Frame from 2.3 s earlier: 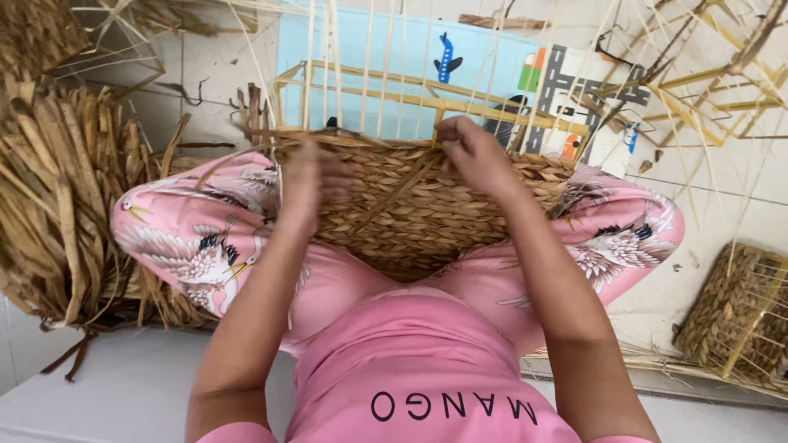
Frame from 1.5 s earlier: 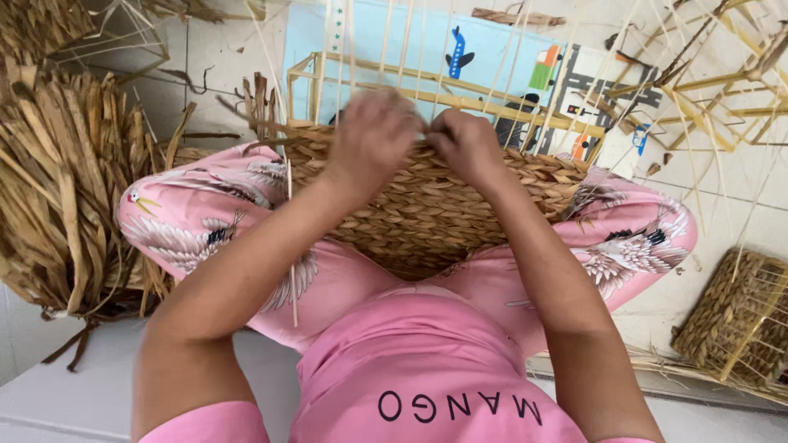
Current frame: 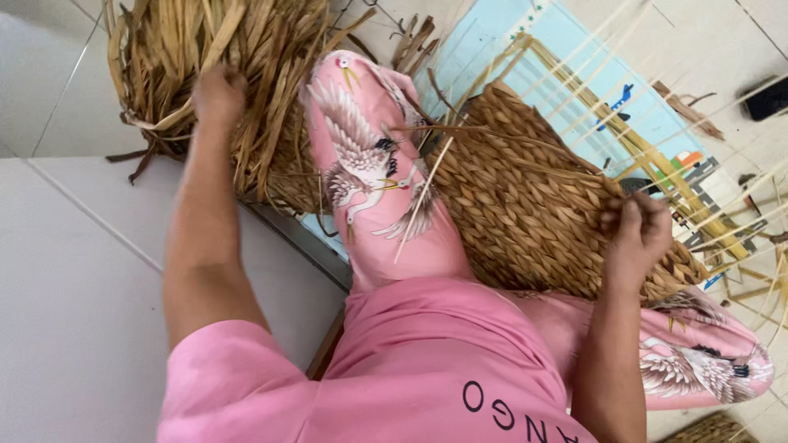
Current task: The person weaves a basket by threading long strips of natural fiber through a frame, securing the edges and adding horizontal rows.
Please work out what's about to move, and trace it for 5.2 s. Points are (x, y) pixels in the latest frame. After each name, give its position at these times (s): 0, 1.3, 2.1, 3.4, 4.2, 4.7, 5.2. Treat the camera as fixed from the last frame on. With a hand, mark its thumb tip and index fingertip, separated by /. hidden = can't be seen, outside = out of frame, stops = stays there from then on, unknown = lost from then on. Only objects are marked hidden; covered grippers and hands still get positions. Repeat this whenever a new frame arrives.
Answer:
partly woven basket on frame: (548, 197) (582, 243) (566, 234) (567, 235) (569, 233) (563, 233) (582, 237)
long dried fiber strip: hidden (497, 128) (440, 137) (409, 142) (405, 149) (468, 44) (548, 68)
left hand: (238, 73)/(236, 73) (628, 199)/(637, 191) (581, 189)/(588, 184) (576, 170)/(581, 164) (544, 191)/(554, 169) (549, 163)/(550, 157) (568, 179)/(577, 171)
right hand: (631, 203)/(636, 197) (648, 206)/(661, 204) (598, 208)/(599, 205) (585, 188)/(592, 189) (587, 180)/(586, 171) (585, 182)/(583, 176) (560, 177)/(569, 169)

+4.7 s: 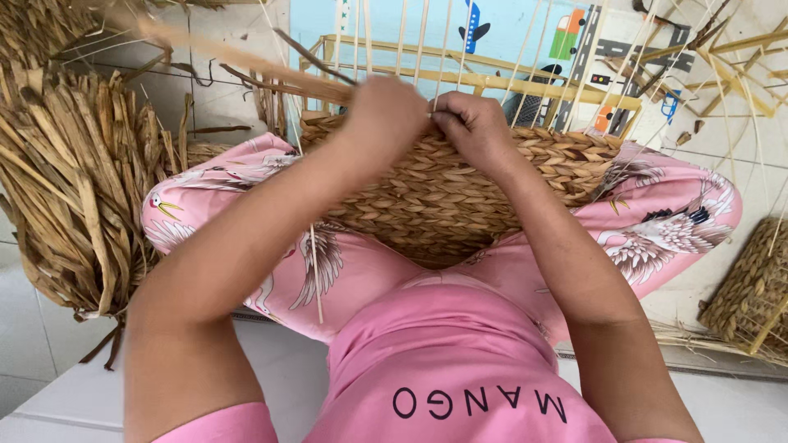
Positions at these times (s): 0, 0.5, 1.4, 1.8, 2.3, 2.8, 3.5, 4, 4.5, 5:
long dried fiber strip: (246, 62) (305, 47) (353, 47) (286, 66) (297, 99) (281, 79) (288, 100) (281, 84) (282, 60) (275, 68)
left hand: (399, 118)/(399, 111) (397, 132)/(398, 121) (372, 91)/(390, 112) (393, 124)/(396, 93) (387, 138)/(393, 114) (383, 116)/(381, 106) (394, 105)/(390, 96) (366, 115)/(367, 110) (349, 104)/(354, 98) (357, 114)/(357, 104)
right hand: (437, 117)/(432, 112) (412, 126)/(414, 114) (423, 120)/(424, 110) (418, 129)/(405, 117) (419, 107)/(412, 100) (414, 108)/(421, 102) (403, 125)/(406, 115) (398, 122)/(390, 111) (401, 104)/(400, 92) (387, 112)/(394, 107)

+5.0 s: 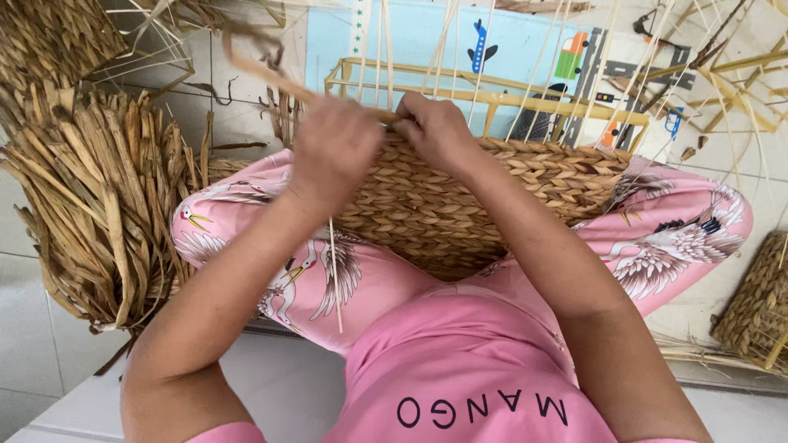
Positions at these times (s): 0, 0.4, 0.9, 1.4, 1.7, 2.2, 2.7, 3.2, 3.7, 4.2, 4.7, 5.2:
long dried fiber strip: (289, 85) (365, 53) (336, 78) (425, 65) (431, 57) (430, 54) (417, 44) (363, 76) (327, 83) (307, 82) (284, 80) (323, 172)
left hand: (367, 126)/(367, 116) (375, 168)/(376, 158) (396, 100)/(395, 101) (378, 120)/(379, 101) (358, 128)/(360, 125) (380, 148)/(379, 138) (362, 122)/(361, 122) (382, 119)/(376, 116) (373, 137)/(350, 120) (351, 120)/(348, 108) (358, 140)/(359, 128) (325, 72)/(337, 89)
right hand: (396, 124)/(403, 119) (399, 112)/(412, 112) (401, 126)/(405, 117) (395, 129)/(394, 120) (395, 113)/(394, 108) (406, 111)/(402, 109) (373, 126)/(380, 116) (390, 127)/(391, 121) (383, 125)/(375, 118) (383, 109)/(382, 98) (371, 110)/(380, 102) (376, 116)/(380, 107)

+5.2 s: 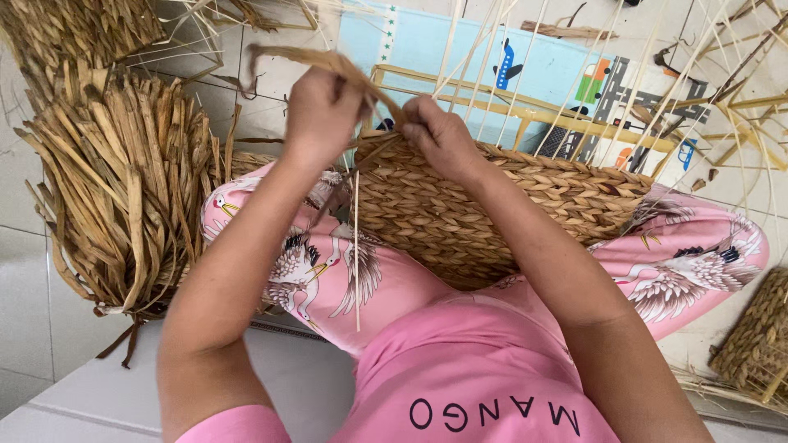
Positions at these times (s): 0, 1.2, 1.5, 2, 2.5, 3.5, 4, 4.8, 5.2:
partly woven basket on frame: (495, 192) (494, 195) (494, 197) (489, 196) (476, 197) (452, 206) (448, 204) (436, 216) (467, 186)
broad dried fiber strip: hidden hidden hidden hidden hidden hidden hidden (186, 142) (387, 21)
left hand: (359, 82)/(367, 100) (349, 126)/(349, 122) (357, 121)/(354, 121) (361, 105)/(363, 100) (379, 119)/(389, 114) (330, 94)/(326, 92) (248, 238)/(221, 240) (277, 162)/(276, 152) (367, 103)/(367, 116)
right hand: (402, 129)/(407, 120) (393, 115)/(392, 113) (378, 123)/(386, 114) (381, 123)/(383, 114) (363, 157)/(379, 147) (390, 150)/(386, 124) (412, 154)/(406, 146) (392, 164)/(391, 155) (385, 103)/(386, 100)

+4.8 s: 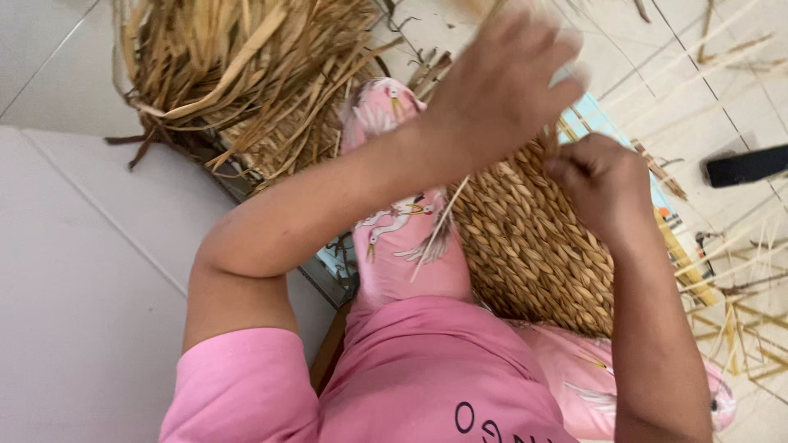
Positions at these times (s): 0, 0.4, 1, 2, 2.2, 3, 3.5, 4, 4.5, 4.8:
broad dried fiber strip: (490, 12) (647, 57) (522, 51) (496, 62) (505, 52) (514, 63) (493, 55) stops
thin pale stick: (325, 156) (325, 156) (325, 156) (325, 156) (325, 156) (325, 156) (326, 148) (484, 149) (430, 164) (529, 135)
left hand: (548, 96)/(558, 87) (529, 100)/(512, 110) (529, 108)/(528, 107) (518, 113)/(523, 112) (521, 110)/(527, 104) (329, 48)/(315, 46) (332, 138)/(325, 135) (492, 116)/(491, 108) (516, 142)/(516, 138) (511, 139)/(519, 133)
right hand: (553, 168)/(557, 159) (575, 115)/(578, 113) (530, 111)/(535, 105) (532, 120)/(530, 123) (554, 97)/(563, 81) (550, 130)/(551, 126) (552, 126)/(552, 124) (553, 135)/(554, 126) (563, 111)/(574, 116) (559, 115)/(581, 110)

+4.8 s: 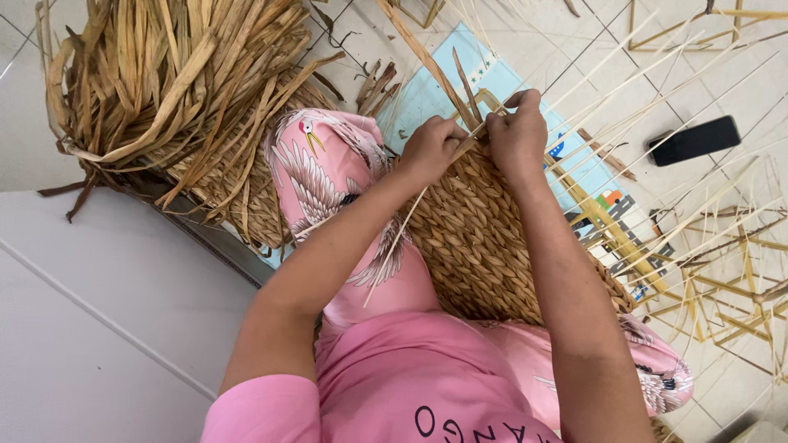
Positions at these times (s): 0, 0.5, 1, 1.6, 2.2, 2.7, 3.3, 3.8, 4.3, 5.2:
partly woven basket on frame: (499, 228) (496, 231) (500, 228) (506, 229) (520, 232) (517, 233) (516, 238) (521, 239) (522, 252) (562, 265)
broad dried fiber strip: (425, 59) (470, 61) (518, 69) (491, 78) (497, 84) (505, 80) (476, 96) (476, 96) (476, 96) (507, 133)
thin pale stick: (465, 137) (340, 215) (342, 197) (346, 170) (368, 193) hidden hidden hidden hidden (383, 222)
left hand: (453, 140)/(460, 133) (459, 140)/(478, 120) (462, 140)/(480, 124) (460, 141)/(462, 136) (387, 32)/(382, 27) (466, 123)/(463, 118) (486, 122)/(492, 132) (490, 121)/(497, 132) (488, 123)/(488, 135) (506, 155)/(510, 151)
right hand: (492, 113)/(512, 106) (498, 121)/(511, 108) (480, 135)/(507, 124) (493, 148)/(507, 153) (490, 153)/(504, 154) (494, 158)/(506, 160) (505, 157)/(510, 138) (497, 151)/(503, 135) (501, 204)/(506, 187) (512, 170)/(506, 155)

